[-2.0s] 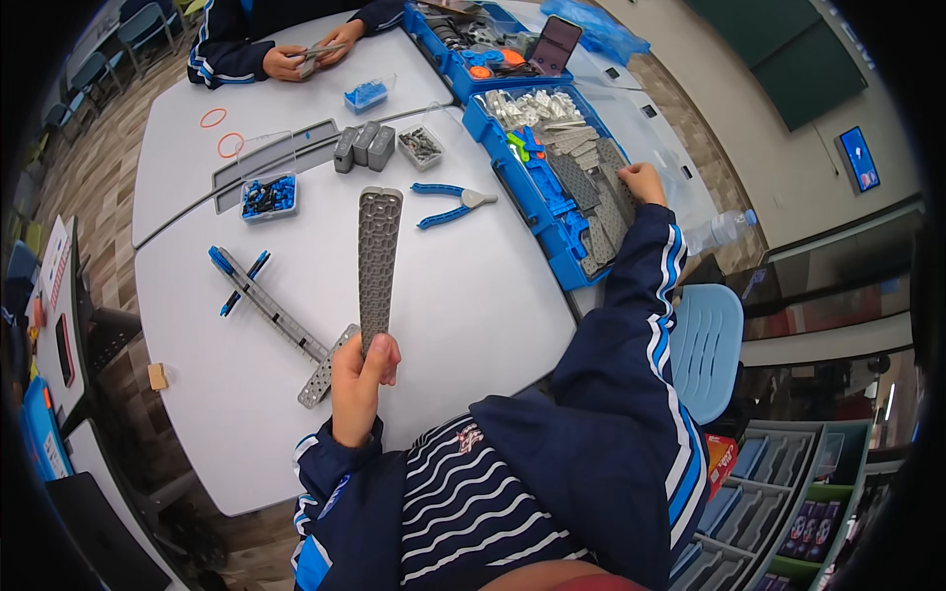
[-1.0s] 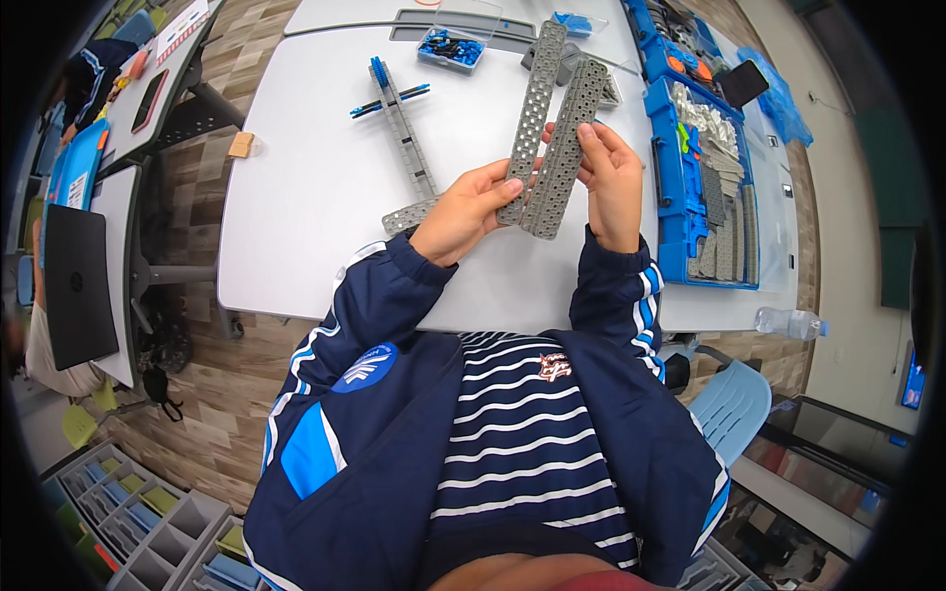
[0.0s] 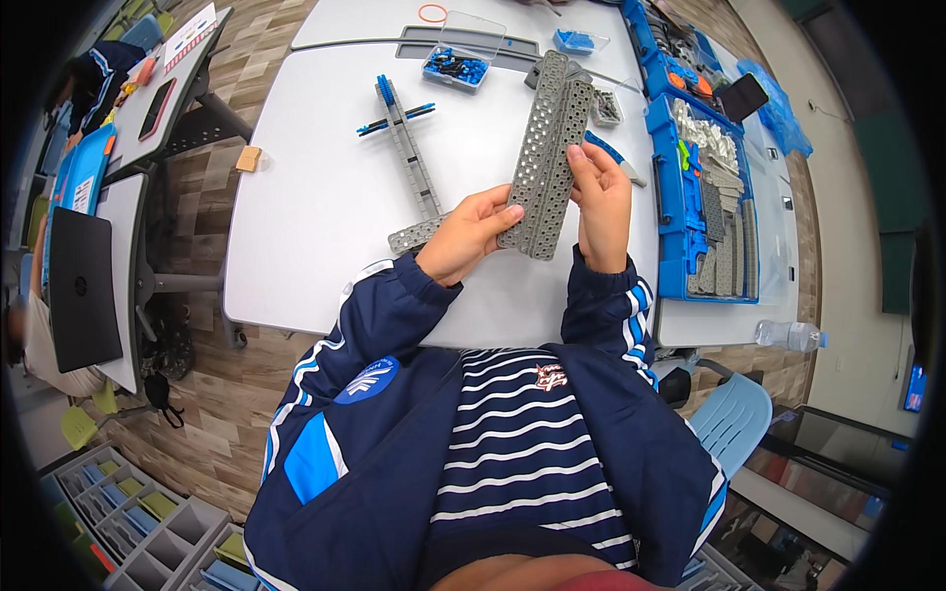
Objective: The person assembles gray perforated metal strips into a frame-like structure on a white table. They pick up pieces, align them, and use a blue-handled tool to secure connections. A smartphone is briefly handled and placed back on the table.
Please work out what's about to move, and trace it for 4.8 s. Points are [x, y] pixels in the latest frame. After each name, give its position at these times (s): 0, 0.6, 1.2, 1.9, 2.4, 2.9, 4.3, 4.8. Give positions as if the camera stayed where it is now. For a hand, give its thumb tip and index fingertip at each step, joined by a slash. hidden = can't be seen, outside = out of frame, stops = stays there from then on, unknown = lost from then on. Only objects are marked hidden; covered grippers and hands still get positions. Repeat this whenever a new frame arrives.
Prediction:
long gray perforated strip: [534, 146] [533, 144] [527, 150] [523, 154] [520, 148] [470, 89] [458, 98] [481, 110]
stack of gray perforated strips: [560, 168] [559, 159] [550, 169] [544, 173] [557, 174] [568, 173] [627, 211] [766, 222]
left hand: [523, 205]/[541, 192] [522, 212]/[540, 194] [513, 210]/[529, 195] [514, 209]/[531, 197] [522, 212]/[535, 196] [473, 154]/[504, 159] [454, 209]/[471, 173] [462, 219]/[481, 186]
right hand: [574, 150]/[564, 144] [567, 154]/[562, 149] [557, 156]/[547, 151] [556, 156]/[542, 156] [576, 154]/[552, 153] [575, 151]/[550, 140] [634, 189]/[591, 171] [760, 217]/[765, 227]

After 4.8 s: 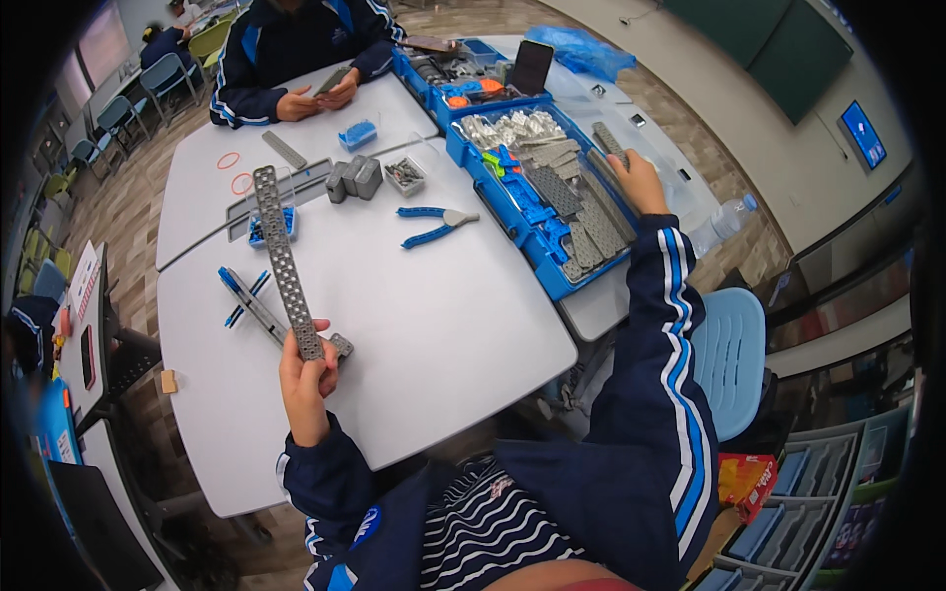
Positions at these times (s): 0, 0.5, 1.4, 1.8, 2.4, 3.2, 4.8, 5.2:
long gray perforated strip: [284, 263] [294, 263] [301, 265] [301, 266] [347, 298] [374, 294] [386, 280] [379, 298]
stack of gray perforated strips: [616, 157] [609, 184] [616, 185] [614, 183] [616, 191] [616, 191] hidden hidden
long gray perforated strip: hidden hidden hidden hidden hidden [326, 92] [368, 271] [355, 288]
left hand: [320, 360]/[323, 323] [325, 364]/[327, 326] [328, 363]/[333, 327] [327, 361]/[332, 325] [406, 374]/[403, 348] [321, 106]/[320, 84] [313, 153]/[324, 168] [307, 173]/[317, 181]
right hand: [610, 156]/[624, 160] [595, 175]/[609, 183] [616, 192]/[615, 183] [607, 193]/[609, 180] [482, 255]/[477, 239] [387, 327]/[389, 336] [400, 269]/[386, 278] [395, 290]/[385, 289]

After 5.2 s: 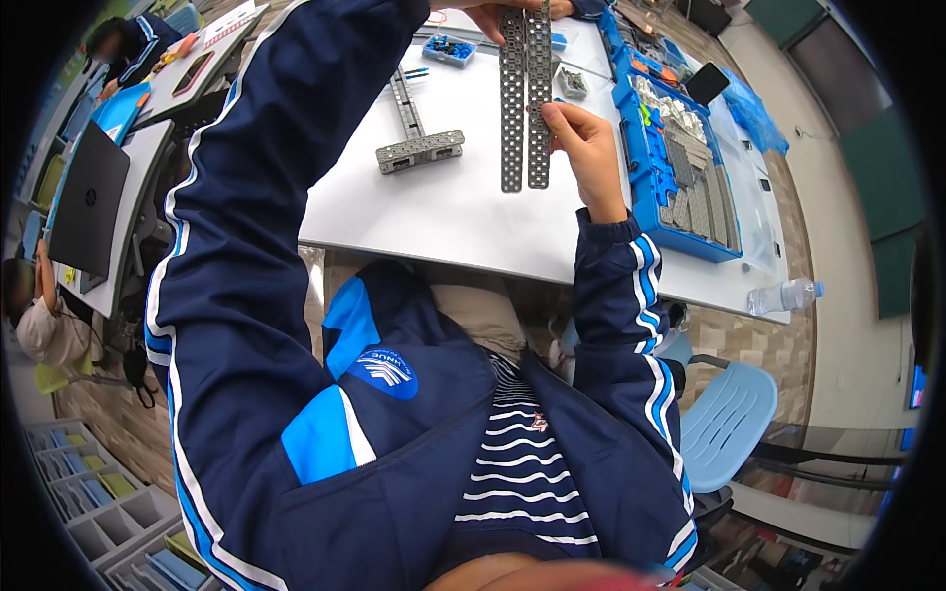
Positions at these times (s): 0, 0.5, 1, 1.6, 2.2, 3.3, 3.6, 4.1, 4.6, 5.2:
long gray perforated strip: [540, 95] [523, 105] [494, 116] [533, 125] [513, 136] stops
long gray perforated strip: [511, 96] [500, 107] [473, 120] [520, 133] [506, 148] [492, 119] stops
gray T-shaped assembly with blue gear: [406, 111] [406, 111] [406, 111] [406, 111] [395, 97] [410, 91] [425, 103] [432, 115] stops
left hand: [541, 0]/[536, 16] [529, 9]/[525, 25] [498, 18]/[496, 26] [399, 99]/[392, 110] [385, 100]/[396, 109] [405, 102]/[425, 106] [417, 117]/[435, 122] [423, 131]/[445, 137] stops
right hand: [547, 108]/[533, 111] [535, 121]/[520, 124] [492, 138]/[482, 138] [529, 140]/[527, 146] [523, 153]/[529, 151] [448, 171]/[437, 125] [443, 175]/[434, 127] [446, 180]/[440, 131] stops

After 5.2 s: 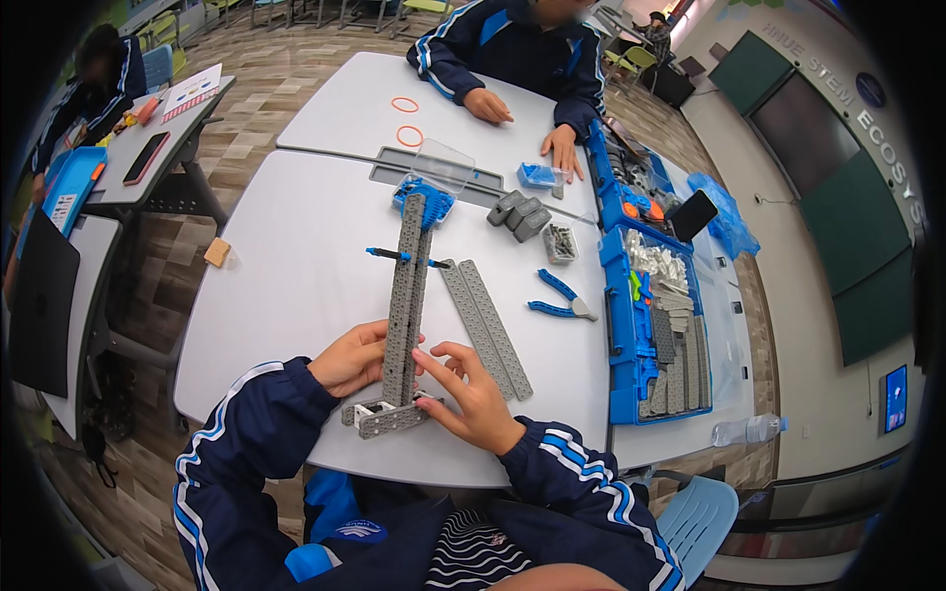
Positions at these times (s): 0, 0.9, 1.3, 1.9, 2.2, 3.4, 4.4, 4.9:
gray T-shaped assembly with blue gear: [405, 310] [396, 292] [416, 283] [418, 296] [392, 277] [396, 288] [405, 305] [372, 270]
left hand: [396, 335]/[418, 335] [388, 298]/[412, 297] [392, 281]/[420, 262] [409, 301]/[411, 265] [369, 280]/[404, 290] [396, 309]/[400, 308] [401, 305]/[414, 310] [364, 270]/[366, 279]
right hand: [420, 405]/[418, 352] [422, 394]/[427, 348] [448, 358]/[438, 322] [460, 337]/[433, 326] [478, 337]/[435, 341] [510, 330]/[487, 310] [425, 360]/[418, 320] [460, 109]/[477, 90]

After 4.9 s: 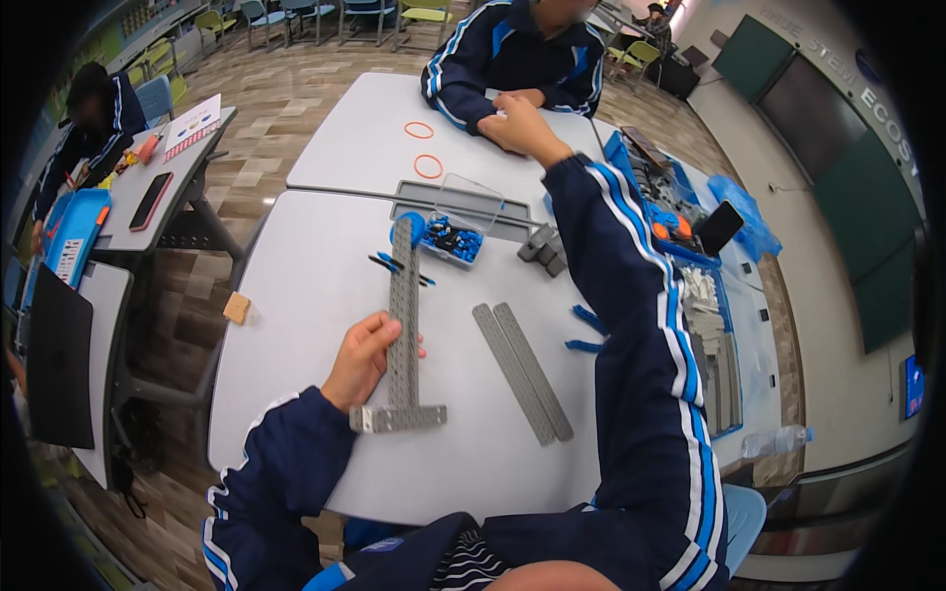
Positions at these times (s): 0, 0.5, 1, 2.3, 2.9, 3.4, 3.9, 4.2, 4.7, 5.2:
left hand: [395, 324]/[397, 332] [393, 331]/[396, 310] [396, 324]/[406, 307] [400, 318]/[420, 317] [397, 315]/[417, 315] [392, 317]/[414, 316] [390, 316]/[411, 315] [389, 316]/[410, 313] [377, 307]/[401, 307] [392, 305]/[417, 309]
right hand: [478, 134]/[494, 111] [514, 148]/[525, 132] [626, 173]/[646, 165] outside outside outside outside outside [772, 526]/[763, 509] [723, 382]/[719, 371]

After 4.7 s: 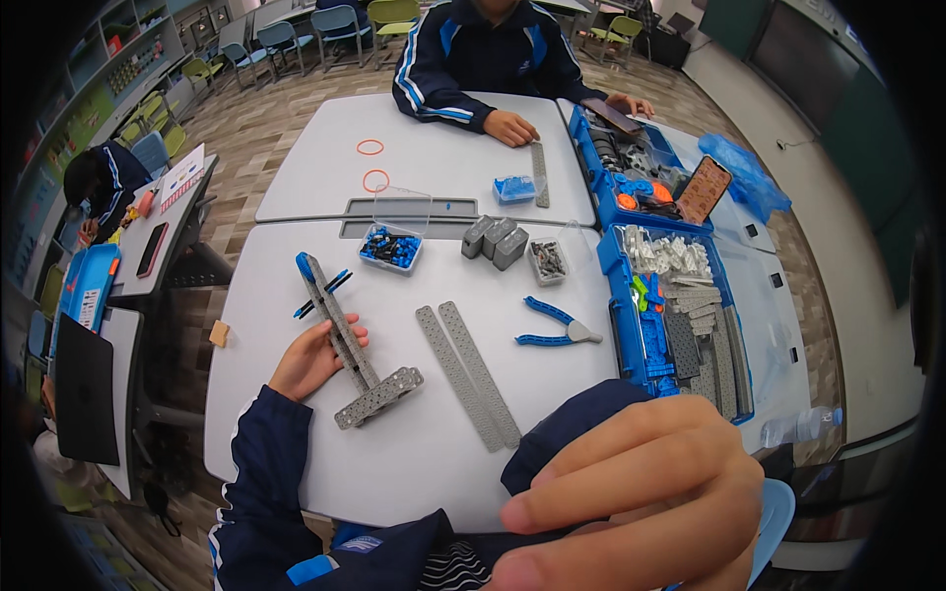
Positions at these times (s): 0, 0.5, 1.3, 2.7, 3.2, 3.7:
gray T-shaped assembly with blue gear: [340, 337] [351, 330] [357, 328] [356, 330] [363, 327] [338, 332]
left hand: [327, 321]/[355, 318] [337, 317]/[367, 318] [344, 319]/[375, 329] [343, 317]/[372, 326] [351, 315]/[381, 323] [320, 321]/[345, 314]
right hand: outside [528, 389]/[526, 372] [497, 307]/[486, 300] [568, 318]/[539, 313] [484, 379]/[438, 381] outside

